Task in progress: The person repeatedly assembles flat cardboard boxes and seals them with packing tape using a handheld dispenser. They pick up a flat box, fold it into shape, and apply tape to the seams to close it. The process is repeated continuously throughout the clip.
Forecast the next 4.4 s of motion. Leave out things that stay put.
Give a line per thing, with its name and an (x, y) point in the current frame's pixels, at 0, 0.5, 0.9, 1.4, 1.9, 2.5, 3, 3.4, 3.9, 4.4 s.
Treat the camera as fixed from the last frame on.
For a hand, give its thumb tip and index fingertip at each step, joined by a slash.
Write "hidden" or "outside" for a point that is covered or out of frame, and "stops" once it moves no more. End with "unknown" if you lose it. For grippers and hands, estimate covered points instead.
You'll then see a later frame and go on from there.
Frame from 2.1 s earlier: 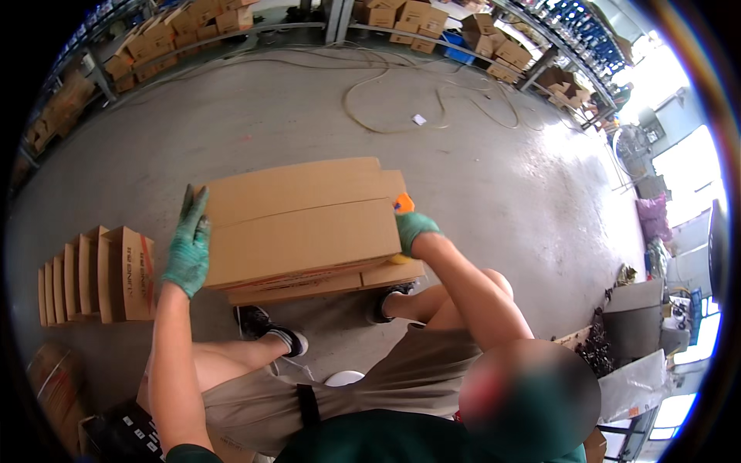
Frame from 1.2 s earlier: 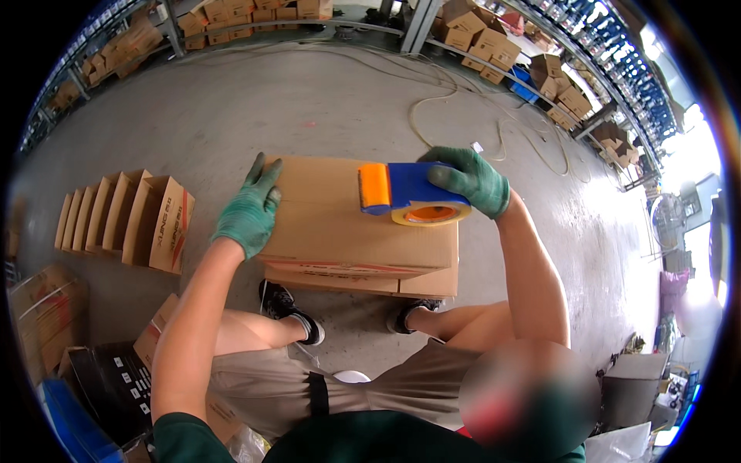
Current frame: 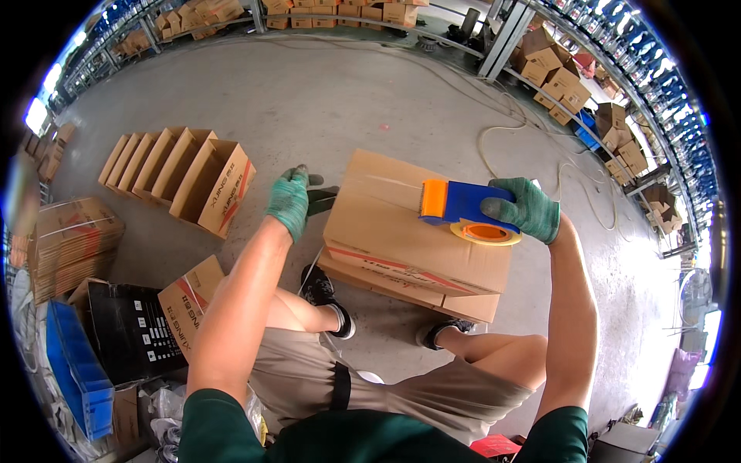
blue and orange tape dispenser: (469, 211) (467, 214) (534, 240) (543, 262) (525, 264) (506, 261) (494, 260) (479, 260) stops
printed brown cardboard box: (415, 226) (415, 226) (430, 226) (463, 231) (440, 225) (467, 228) (443, 223) (369, 162) (236, 202) (222, 205)
left hand: (303, 167)/(313, 171) (339, 178)/(317, 148) (363, 236)/(386, 179) (365, 240)/(384, 202) (505, 277)/(509, 254) (458, 225)/(473, 192) (327, 157)/(331, 169) (264, 178)/(271, 175) (228, 242)/(225, 244) (241, 256)/(238, 251)
right hand: (479, 207)/(489, 208) (475, 211)/(485, 210) (544, 241)/(544, 235) (543, 264)/(540, 247) (516, 282)/(517, 261) (482, 263)/(483, 254) (496, 259)/(501, 236) (479, 243)/(492, 199) (447, 259)/(442, 232) (450, 298)/(441, 287)

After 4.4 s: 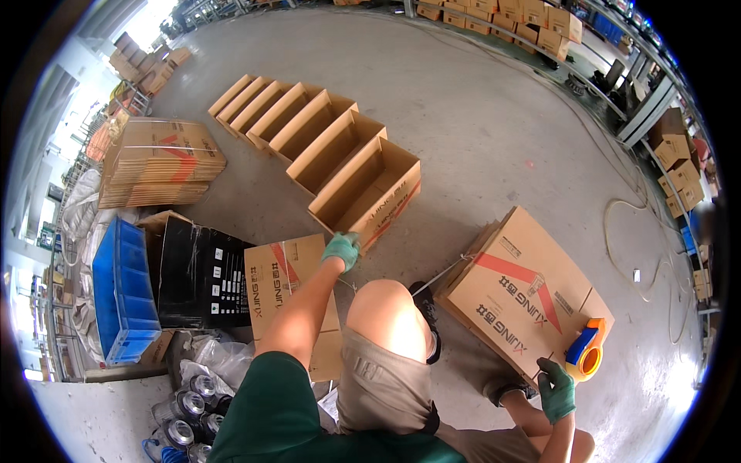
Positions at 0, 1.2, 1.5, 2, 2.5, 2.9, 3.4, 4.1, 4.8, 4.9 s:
blue and orange tape dispenser: (586, 348) (590, 343) (588, 345) (584, 362) (586, 397) stops
printed brown cardboard box: (366, 194) (377, 181) stops
printed brown cardboard box: (527, 295) (529, 302) (533, 302) (542, 239) (553, 265) (561, 284) (576, 314) (568, 296) (563, 300) (560, 301)
left hand: (357, 246)/(355, 239) (476, 251)/(474, 241) (495, 242)/(490, 236) (443, 181)/(450, 168) (450, 193)/(457, 181) (476, 244)/(493, 211) (537, 309)/(554, 276) (522, 260)/(519, 237) (534, 221)/(541, 198) (533, 221)/(539, 198)
right hand: (544, 376)/(542, 363) (568, 358)/(573, 342) (564, 355)/(570, 340) (566, 363)/(577, 351) (625, 322)/(645, 295) (622, 342)/(629, 325) (617, 355)/(622, 343) (630, 340)/(633, 325) (610, 339)/(620, 318) (609, 337)/(617, 317)

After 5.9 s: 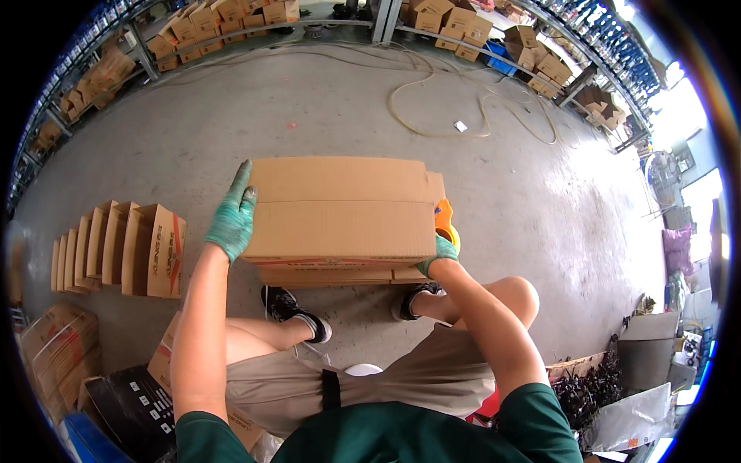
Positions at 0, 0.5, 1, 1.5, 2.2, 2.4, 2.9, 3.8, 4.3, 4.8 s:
blue and orange tape dispenser: (446, 228) (379, 161) (375, 186) (365, 187) (351, 188) (356, 187) (500, 192) (437, 218) (419, 206) (415, 212)
printed brown cardboard box: (340, 212) (319, 216) (307, 220) (307, 220) (319, 215) (314, 220) (323, 217) (331, 213) (319, 210) (317, 219)
left hand: (238, 196)/(235, 171) (231, 199)/(230, 176) (275, 188)/(291, 199) (293, 182)/(298, 193) (234, 218)/(235, 211) (251, 212)/(230, 172) (270, 248)/(274, 193) (420, 239)/(412, 218) (411, 201)/(415, 176) (256, 199)/(231, 194)
right hand: (398, 234)/(407, 224) (413, 133)/(393, 129) (394, 165)/(393, 177) (385, 175)/(387, 180) (360, 179)/(370, 176) (360, 179)/(370, 178) (504, 187)/(507, 184) (436, 232)/(423, 210) (405, 222)/(401, 202) (401, 209)/(403, 208)

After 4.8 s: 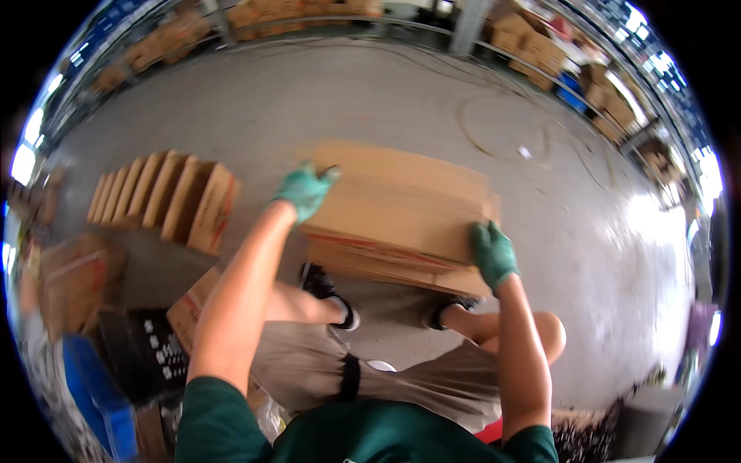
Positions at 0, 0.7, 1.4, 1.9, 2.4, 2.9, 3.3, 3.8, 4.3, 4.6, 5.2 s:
blue and orange tape dispenser: (485, 231) (478, 237) (478, 237) (478, 237) (465, 230) (478, 234) (485, 222) (484, 254) stops
printed brown cardboard box: (396, 208) (255, 156) (227, 220) (197, 213) (188, 209) stops
printed brown cardboard box: (396, 269) (396, 269) (396, 269) (396, 269) (396, 269) (403, 225) (396, 208) (366, 169) (371, 179) (375, 178) (371, 156)
left hand: (339, 173)/(315, 162) (197, 211)/(211, 213) (250, 275)/(246, 264) (208, 248)/(211, 250) (242, 210)/(246, 206) (323, 204)/(320, 201) (304, 175)/(303, 168) (252, 170)/(255, 155) (268, 178)/(272, 155) (267, 178)/(272, 156) (278, 184)/(274, 147)
right hand: (475, 223)/(476, 223) (392, 188)/(374, 147) (443, 275)/(434, 266) (430, 273)/(421, 265) (462, 254)/(462, 221) (458, 252)/(460, 244) (464, 243)/(471, 229) (467, 222)/(474, 195) (439, 218)/(439, 192) (470, 173)/(472, 135) (476, 185)/(467, 179)

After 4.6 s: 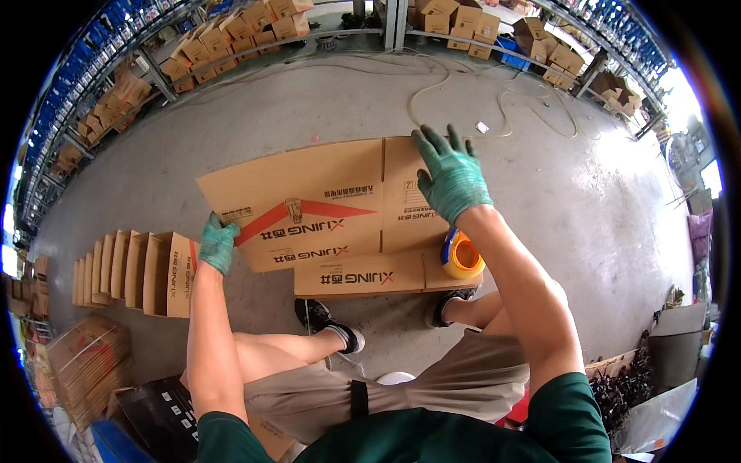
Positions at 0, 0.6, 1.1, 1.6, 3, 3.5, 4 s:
blue and orange tape dispenser: (462, 253) (462, 253) (462, 253) (462, 253) (412, 190) (416, 191) (393, 194)
printed brown cardboard box: (336, 203) (326, 183) (354, 200) (358, 214) (366, 219) (351, 226) (351, 226)
left hand: (235, 228)/(233, 204) (246, 232)/(232, 196) (273, 209)/(279, 200) (290, 196)/(272, 166) (285, 201)/(282, 176) (346, 184)/(374, 207) (252, 193)/(261, 196)
right hand: (429, 171)/(420, 132) (436, 183)/(425, 181) (429, 196)/(413, 190) (436, 195)/(431, 181) (427, 160)/(416, 159) (441, 171)/(438, 180) (419, 182)/(429, 180)

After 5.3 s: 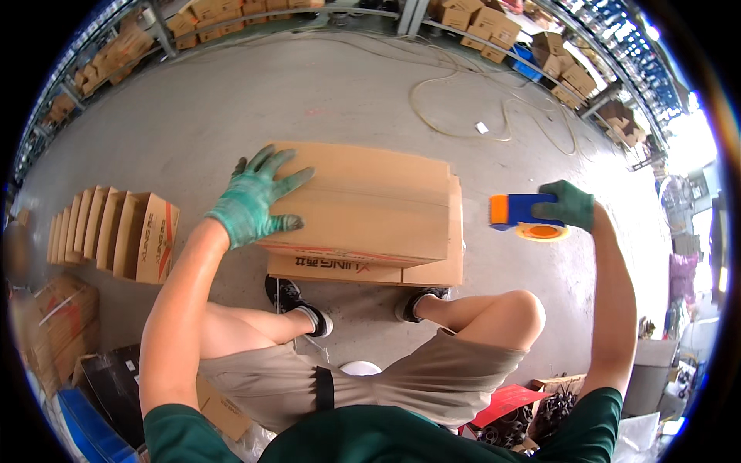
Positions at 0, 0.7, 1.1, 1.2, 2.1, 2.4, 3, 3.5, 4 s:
blue and orange tape dispenser: (528, 215) (463, 246) (462, 222) (456, 210) (317, 298) (317, 298) (395, 218) (400, 212) (414, 213)
printed brown cardboard box: (355, 205) (362, 200) (366, 200) (356, 199) (204, 192) (163, 221) (156, 243) (151, 242) (140, 240)
left hand: (296, 224)/(307, 169) (449, 237)/(446, 217) (409, 195)/(419, 157) (348, 181)/(336, 130) (158, 236)/(167, 228) (159, 280)/(164, 277) (188, 274)/(182, 263) (165, 271)/(156, 266) (190, 229)/(191, 225)
right hand: (529, 210)/(536, 206) (454, 251)/(454, 236) (435, 239)/(429, 220) (441, 228)/(440, 212) (364, 198)/(353, 154) (365, 217)/(350, 181) (427, 241)/(421, 219) (408, 241)/(400, 226) (432, 241)/(430, 210)

